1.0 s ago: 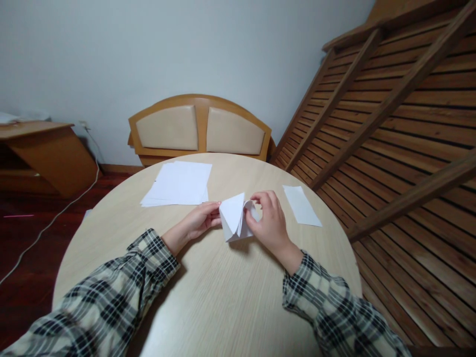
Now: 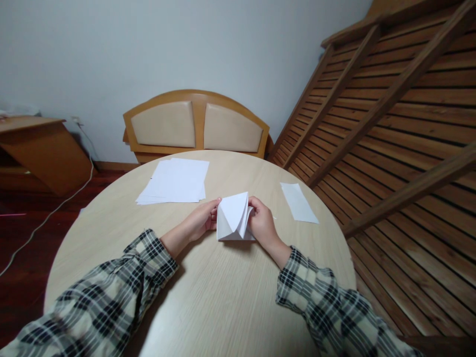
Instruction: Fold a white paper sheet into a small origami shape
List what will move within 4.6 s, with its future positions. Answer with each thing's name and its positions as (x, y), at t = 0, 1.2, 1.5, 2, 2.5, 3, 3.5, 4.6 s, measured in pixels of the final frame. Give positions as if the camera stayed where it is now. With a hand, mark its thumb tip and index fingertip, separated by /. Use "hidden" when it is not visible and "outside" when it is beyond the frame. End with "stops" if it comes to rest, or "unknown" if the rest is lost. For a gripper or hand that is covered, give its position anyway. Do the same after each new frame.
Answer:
folded white origami paper: (234, 218) (228, 222) (231, 225) (229, 226) (229, 224) (228, 219) (226, 225) (234, 221)
right hand: (243, 212)/(239, 206) (242, 214)/(232, 206) (244, 213)/(231, 210) (242, 212)/(233, 204) (244, 212)/(235, 206) (246, 207)/(236, 201) (233, 211)/(231, 214) (243, 201)/(239, 205)

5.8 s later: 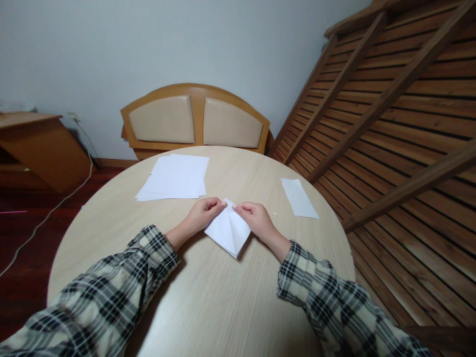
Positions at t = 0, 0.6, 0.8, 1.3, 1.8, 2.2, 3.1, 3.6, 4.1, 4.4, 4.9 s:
folded white origami paper: (230, 228) (235, 218) (235, 216) (235, 208) (235, 205) (235, 204) (234, 199) (233, 194) (243, 206) (243, 205) (226, 195)
left hand: (226, 205)/(222, 214) (226, 204)/(225, 214) (226, 203)/(224, 211) (219, 195)/(214, 209) (238, 214)/(236, 220) (239, 218)/(238, 221) (237, 217)/(235, 222) (235, 213)/(232, 218) (238, 222)/(229, 227) (238, 216)/(233, 222) (217, 192)/(213, 203)
right hand: (233, 207)/(232, 215) (241, 200)/(239, 206) (243, 198)/(241, 205) (249, 195)/(246, 203) (251, 194)/(248, 203) (252, 194)/(248, 202) (252, 192)/(250, 203) (253, 192)/(251, 203) (254, 192)/(254, 201) (254, 191)/(252, 197) (236, 203)/(237, 208)

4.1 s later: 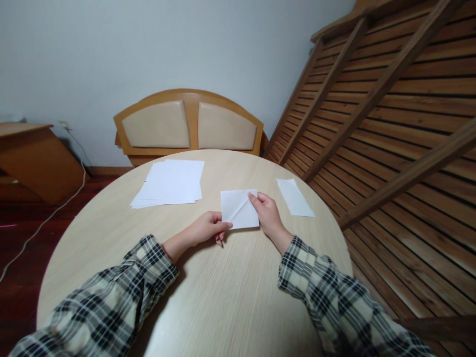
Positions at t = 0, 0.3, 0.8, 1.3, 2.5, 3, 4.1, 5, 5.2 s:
folded white origami paper: (239, 209) (239, 208) (222, 199) (227, 206) (224, 204) (224, 206) (225, 202) (217, 217) (221, 225)
left hand: (234, 225)/(226, 231) (234, 219)/(230, 225) (212, 197)/(209, 207) (220, 204)/(221, 206) (228, 211)/(228, 211) (228, 213)/(228, 208) (215, 197)/(214, 205) (206, 192)/(205, 205) (215, 198)/(213, 210)
right hand: (249, 194)/(249, 203) (249, 194)/(247, 200) (232, 207)/(233, 212) (235, 204)/(237, 216) (243, 197)/(241, 211) (244, 197)/(243, 209) (240, 199)/(244, 214) (227, 212)/(231, 225) (232, 206)/(233, 215)

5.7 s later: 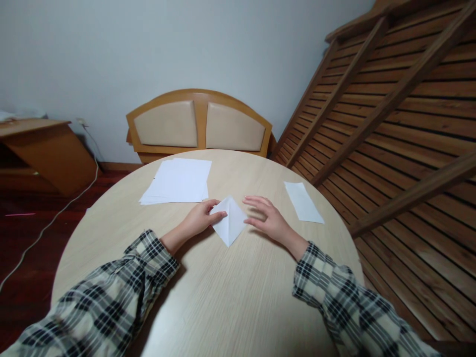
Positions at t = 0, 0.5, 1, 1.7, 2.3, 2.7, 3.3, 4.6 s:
folded white origami paper: (228, 221) (232, 228) (234, 228) (235, 234) stops
left hand: (227, 214)/(227, 211) (227, 223)/(231, 212) (230, 240)/(231, 219) (230, 246)/(238, 228) (235, 257)/(239, 225) (233, 252)/(238, 221) (231, 258)/(241, 226) (238, 243)/(238, 238)
right hand: (244, 221)/(241, 206) (245, 236)/(239, 219) (258, 225)/(242, 220) (253, 231)/(246, 231) (242, 221)/(245, 227) stops

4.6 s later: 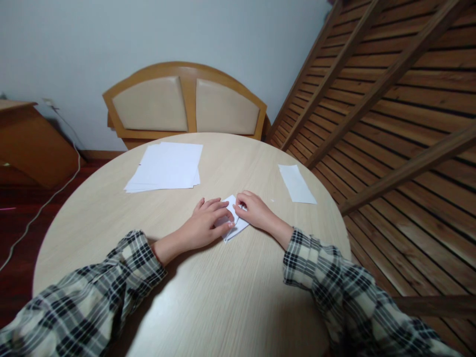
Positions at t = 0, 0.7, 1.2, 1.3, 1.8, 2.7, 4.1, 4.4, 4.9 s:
left hand: (232, 226)/(232, 221) (234, 235)/(227, 225) (232, 238)/(226, 225) (232, 239)/(225, 225) (231, 245)/(226, 225) (233, 229)/(225, 221) (233, 243)/(231, 200) (231, 246)/(230, 200) (230, 247)/(229, 201)

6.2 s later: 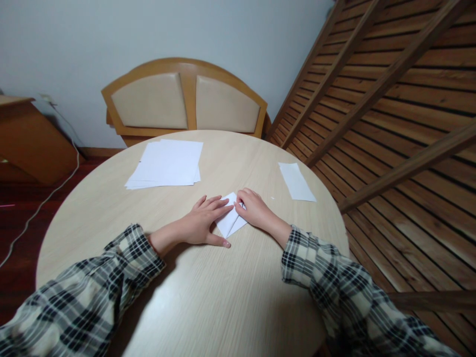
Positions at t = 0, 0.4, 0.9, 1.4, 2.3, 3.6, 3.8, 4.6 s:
left hand: (229, 249)/(234, 207) (226, 231)/(233, 208) (224, 235)/(233, 209) (227, 241)/(234, 208) (233, 233)/(235, 210) stops

